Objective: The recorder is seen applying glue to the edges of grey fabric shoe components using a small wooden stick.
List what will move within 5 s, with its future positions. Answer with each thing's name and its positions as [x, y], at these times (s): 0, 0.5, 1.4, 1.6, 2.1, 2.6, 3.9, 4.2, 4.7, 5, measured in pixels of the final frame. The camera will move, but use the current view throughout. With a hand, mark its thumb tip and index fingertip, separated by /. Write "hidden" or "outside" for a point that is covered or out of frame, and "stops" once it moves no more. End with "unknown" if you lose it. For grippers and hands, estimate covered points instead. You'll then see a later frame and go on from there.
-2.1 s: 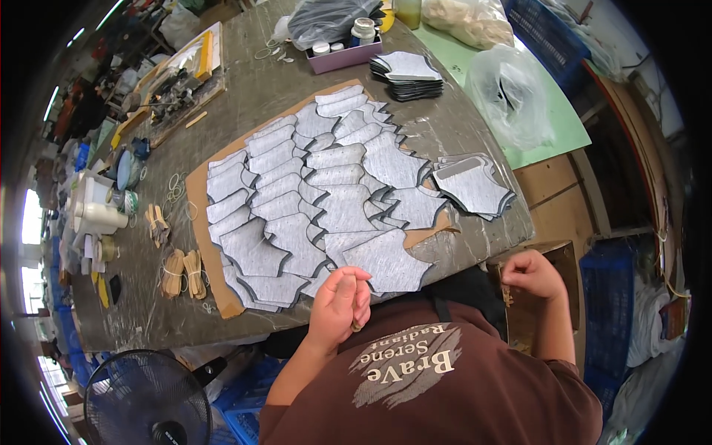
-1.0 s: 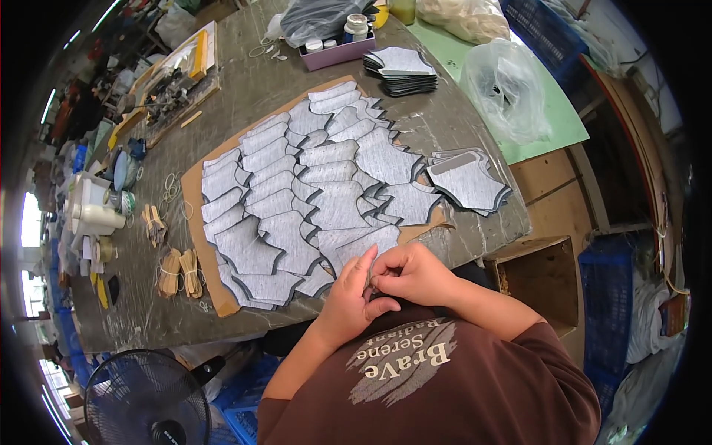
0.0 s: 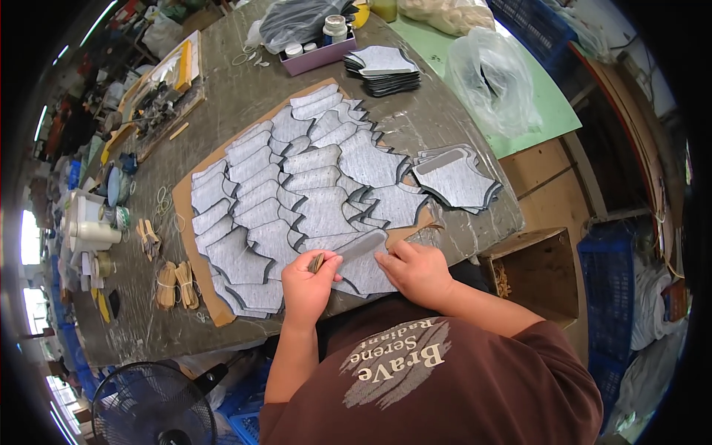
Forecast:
grey fabric shoe piece: [365, 267] [365, 267] [392, 259] [442, 191] [451, 185] stops
grey fabric shoe piece: [325, 244] [325, 244] [325, 244] [325, 244] [325, 244] [325, 244] [325, 244] [325, 244] [325, 244] [373, 274]
bunch of tan-backed adhesive strips: [316, 264] [314, 261] [319, 272] [319, 273] [349, 276] [345, 283] [292, 256] [293, 256] [300, 256] [306, 277]
grey adhesive strip: [360, 246] [358, 246] [379, 239] [432, 169] stops
grey adhesive strip: hidden hidden hidden hidden hidden hidden [341, 243] [340, 243] [340, 241] [357, 255]
left hand: [335, 259]/[333, 259] [334, 258]/[333, 259] [337, 266]/[330, 254] [332, 265]/[334, 253] [385, 305]/[337, 237] [371, 303]/[338, 240] [312, 247]/[312, 248] [312, 247]/[312, 250] [311, 247]/[308, 249] [329, 264]/[321, 269]
right hand: [389, 270]/[381, 258] [388, 269]/[380, 260] [415, 233]/[412, 223] [460, 175]/[459, 169] [357, 273]/[354, 268] [354, 281]/[352, 279] [369, 280]/[362, 264] [371, 278]/[364, 265] [371, 278]/[365, 262] [390, 254]/[388, 243]

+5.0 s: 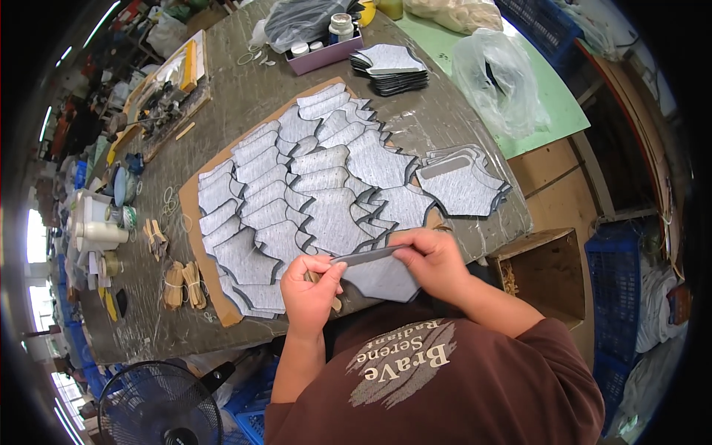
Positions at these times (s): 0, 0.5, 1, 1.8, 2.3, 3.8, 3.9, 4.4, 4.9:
grey fabric shoe piece: [380, 276] [464, 194] [464, 194] [464, 194] [464, 194] [464, 194] [464, 194] [464, 194] hidden
grey fabric shoe piece: [244, 257] [244, 257] [244, 257] [244, 257] [244, 257] [244, 257] [244, 257] [280, 280] [462, 189]
grey fabric shoe piece: hidden hidden hidden hidden hidden [257, 245] [257, 245] [257, 245] [285, 251]
bunch of tan-backed adhesive strips: [314, 278] [336, 279] [341, 280] [308, 307] [294, 319] [253, 265] [253, 265] [263, 305] hidden
grey adhesive strip: [365, 256] [455, 170] [455, 170] [455, 170] [455, 170] [455, 170] [455, 170] [455, 170] hidden
grey adhesive strip: hidden hidden hidden [358, 283] [285, 265] [288, 245] [288, 245] [298, 264] [459, 164]
tan backing paper scraps: hidden hidden hidden [364, 281] [372, 269] hidden hidden hidden hidden
left hand: [337, 266]/[328, 270] [343, 297]/[332, 243] [375, 311]/[322, 239] [347, 284]/[341, 280] [267, 285]/[268, 284] [268, 258]/[269, 257] [268, 257]/[269, 257] [268, 280]/[264, 278] [282, 270]/[262, 248]
right hand: [397, 256]/[395, 244] [437, 203]/[434, 194] [354, 286]/[352, 280] [360, 263]/[360, 269] [352, 256]/[357, 253] [333, 269]/[324, 259] [333, 269]/[324, 259] [324, 262]/[319, 242] [485, 160]/[485, 148]

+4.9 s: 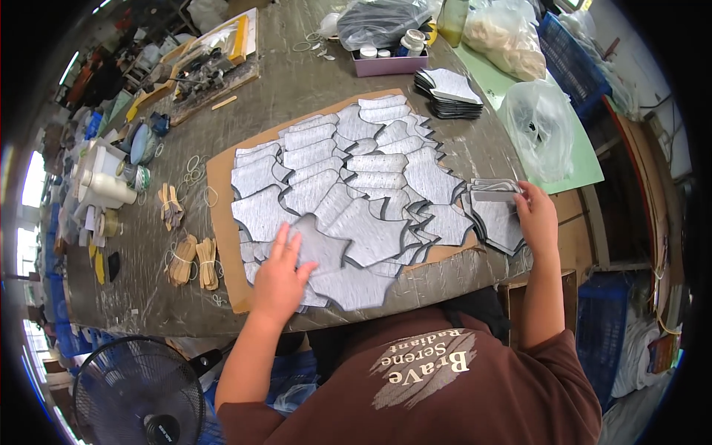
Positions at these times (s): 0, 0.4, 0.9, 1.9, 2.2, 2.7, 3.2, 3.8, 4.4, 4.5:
grey fabric shoe piece: [317, 246] [308, 268] stops
bunch of tan-backed adhesive strips: hidden hidden hidden [332, 324] [340, 323] [327, 292] hidden hidden hidden [294, 318]
grey adhesive strip: hidden hidden hidden [363, 299] [362, 286] [353, 284] [356, 282] [373, 307] [340, 291] [314, 265]
tan backing paper scraps: hidden hidden hidden [367, 270] [373, 265] [379, 267] [380, 273] [368, 279] [366, 273] [391, 258]
left hand: [310, 265]/[293, 238] [359, 306]/[320, 244] [371, 325]/[330, 247] [339, 285]/[336, 276] [344, 282]/[339, 276] [344, 280]/[343, 272] [348, 288]/[350, 272] [348, 300]/[345, 288] [325, 292]/[320, 292] [293, 282]/[289, 283]
right hand: [519, 196]/[519, 186] [360, 289]/[357, 283] [350, 302]/[348, 300] [344, 281]/[346, 286] [348, 277]/[350, 274] [356, 269]/[357, 269] [359, 277]/[357, 275] [356, 284]/[356, 289] [365, 252]/[365, 255] [378, 231]/[380, 233]

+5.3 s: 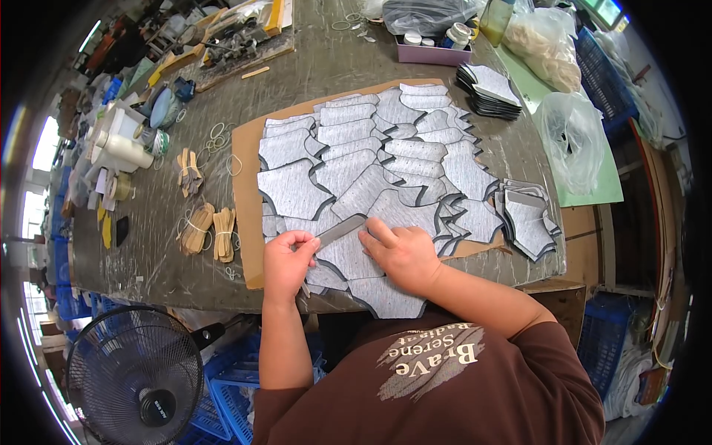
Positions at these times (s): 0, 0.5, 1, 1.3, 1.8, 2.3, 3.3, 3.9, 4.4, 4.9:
grey fabric shoe piece: [348, 251] [348, 251] [362, 260] [369, 260] [476, 221] [534, 225] [537, 231] stops
bunch of tan-backed adhesive strips: [301, 285] [309, 289] [318, 293] [327, 296] [343, 319] [347, 307] [394, 281] [393, 278] [385, 304] [392, 303]
grey adhesive strip: [340, 229] [341, 228] [351, 239] [343, 241] [464, 192] [527, 199] [535, 208] stops
grey adhesive strip: hidden hidden hidden hidden hidden hidden hidden hidden [395, 286] [398, 267]
tan backing paper scraps: hidden hidden [394, 230] hidden hidden hidden [416, 273] [412, 273] [426, 256] [425, 256]
left hand: [315, 241]/[313, 241] [316, 240]/[312, 241] [321, 260]/[304, 262] [335, 258]/[315, 247] [348, 272]/[350, 267] [342, 269]/[337, 240] [392, 308]/[382, 223] [394, 300]/[382, 224] [394, 263]/[392, 249] [388, 252]/[397, 237]
right hand: [377, 252]/[367, 237] [379, 254]/[369, 238] [370, 242]/[372, 212] [372, 232]/[377, 225] [483, 187]/[482, 185] [536, 219]/[534, 211] [396, 281]/[395, 288] [396, 278]/[395, 280] [402, 265]/[404, 269] [407, 256]/[407, 262]

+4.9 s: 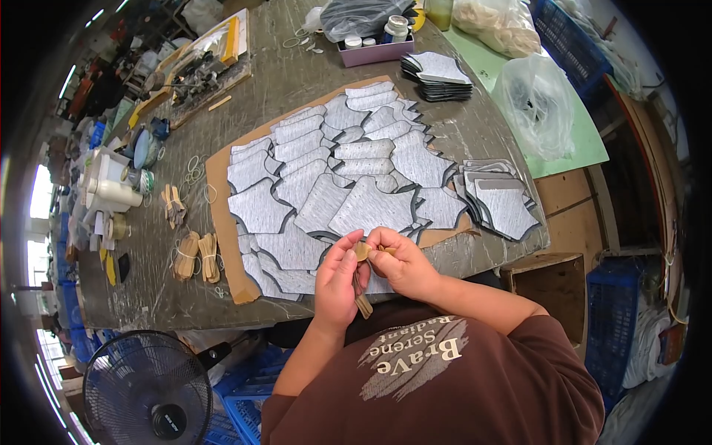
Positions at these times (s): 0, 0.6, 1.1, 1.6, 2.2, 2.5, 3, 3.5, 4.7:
grey fabric shoe piece: [373, 209] [373, 209] [367, 212] [377, 236] [374, 262] [374, 262] [374, 262] [387, 265] [499, 205]
bunch of tan-backed adhesive strips: [362, 300] [347, 305] [337, 308] [323, 310] [323, 280] [323, 266] [323, 244] [339, 293] [360, 276]
grey adhesive strip: [362, 265] [365, 266] [351, 274] [338, 282] [366, 245] [367, 244] [366, 242] [380, 244] [493, 183]
tan backing paper scraps: [386, 251] [388, 256] [410, 237] [430, 219] hidden hidden hidden hidden hidden
left hand: [350, 252]/[359, 236] [363, 275]/[359, 270] [361, 276]/[359, 275] [321, 283]/[319, 281] [339, 256]/[339, 257] [341, 254]/[341, 255] [342, 255]/[338, 253] [346, 261]/[342, 246] [376, 298]/[355, 237]
right hand: [368, 254]/[369, 259] [376, 257]/[378, 259] [389, 204]/[399, 189] [408, 234]/[416, 233] [402, 264]/[386, 250] [402, 264]/[388, 249] [398, 263]/[388, 248] [407, 244]/[408, 241] [365, 271]/[363, 270]

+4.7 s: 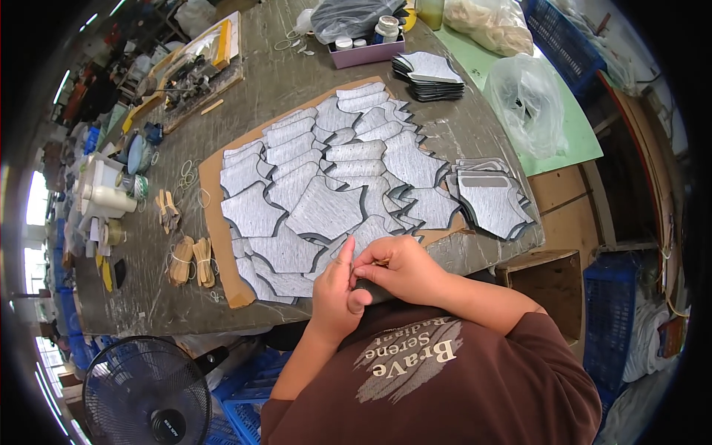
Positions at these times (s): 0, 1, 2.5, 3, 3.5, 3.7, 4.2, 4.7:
grey fabric shoe piece: [365, 238] [365, 238] [365, 238] [365, 238] [365, 238] [365, 238] [365, 238] [415, 251]
bunch of tan-backed adhesive strips: [353, 278] [361, 303] [331, 317] [324, 313] [334, 302] stops
grey adhesive strip: hidden [369, 272] [360, 260] [356, 253] [365, 243] [364, 243] [364, 242] [397, 232]
left hand: [369, 300]/[347, 239] [348, 256]/[359, 251] [330, 275]/[328, 278] [325, 267]/[325, 266] [338, 253]/[339, 255] [339, 253]/[339, 255] [340, 253]/[338, 255] [333, 256]/[323, 257]
right hand: [358, 273]/[356, 271] [382, 267]/[385, 269] [385, 263]/[385, 237] [394, 279]/[389, 263] [399, 279]/[388, 260] [398, 278]/[388, 261] [398, 275]/[390, 264] [431, 230]/[433, 222]

